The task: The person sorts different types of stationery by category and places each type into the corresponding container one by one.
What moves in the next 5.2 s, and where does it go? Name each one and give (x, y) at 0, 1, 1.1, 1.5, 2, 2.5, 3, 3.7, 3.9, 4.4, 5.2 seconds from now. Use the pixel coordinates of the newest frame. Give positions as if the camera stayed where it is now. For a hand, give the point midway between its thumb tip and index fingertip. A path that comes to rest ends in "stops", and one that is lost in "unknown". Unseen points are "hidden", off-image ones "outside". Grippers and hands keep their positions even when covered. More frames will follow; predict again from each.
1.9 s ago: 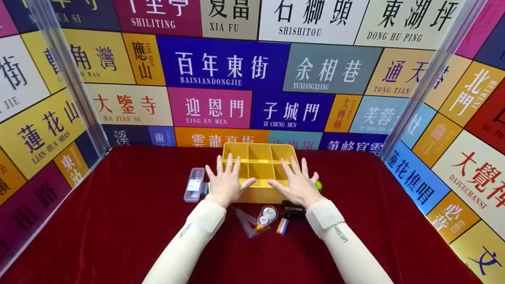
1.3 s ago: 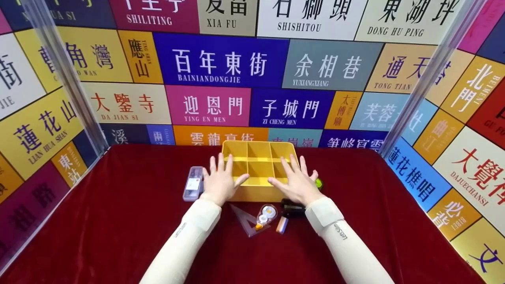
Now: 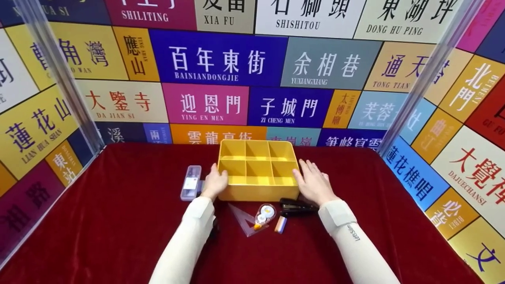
small dark-sleeved eraser: hidden hidden hidden hidden hidden hidden hidden hidden (305, 174) (299, 167) (283, 179)
right hand: (301, 161) (313, 166) (313, 168) (312, 176) (307, 179) (306, 181) (305, 178) (306, 174) (307, 168) (297, 162) (286, 175)

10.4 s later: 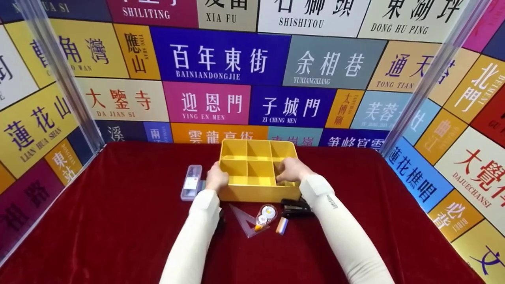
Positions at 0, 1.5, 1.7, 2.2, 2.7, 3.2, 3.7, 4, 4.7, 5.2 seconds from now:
right hand: (282, 174) (293, 167) (292, 170) (287, 183) (284, 190) (284, 211) (285, 225) (286, 227) (287, 226) (287, 223)

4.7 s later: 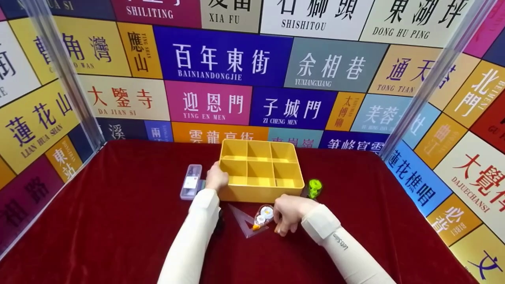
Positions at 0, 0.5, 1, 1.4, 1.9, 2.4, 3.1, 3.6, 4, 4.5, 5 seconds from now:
orange, white and blue striped eraser: (279, 229) (281, 226) (276, 221) (275, 212) (278, 179) (284, 170) (286, 173) (283, 178) (279, 181) stops
right hand: (286, 227) (286, 223) (284, 220) (280, 206) (283, 177) (285, 166) (287, 171) (286, 177) stops

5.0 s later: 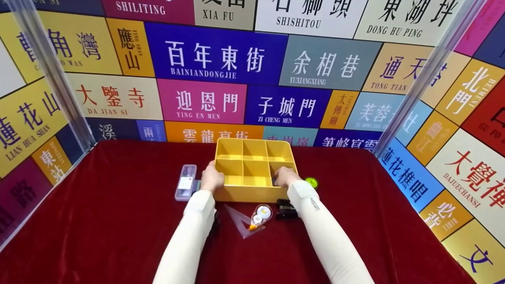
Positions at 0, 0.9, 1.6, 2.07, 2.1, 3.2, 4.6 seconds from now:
right hand: (281, 179) (280, 178) (280, 178) (281, 176) (280, 176) (292, 158) (298, 166)

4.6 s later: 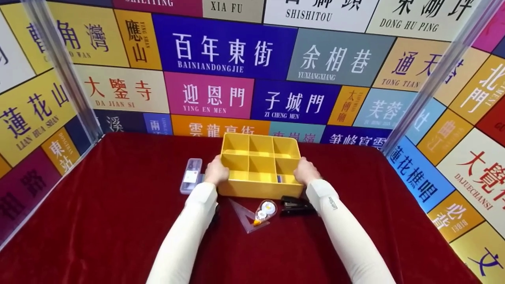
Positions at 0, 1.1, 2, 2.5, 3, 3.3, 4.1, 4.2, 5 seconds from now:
small teal eraser: (200, 179) hidden hidden hidden hidden (207, 171) (240, 156) (247, 157) (283, 169)
left hand: (229, 159) (210, 163) (210, 174) (207, 176) (208, 172) (210, 169) (248, 152) (255, 153) (287, 165)

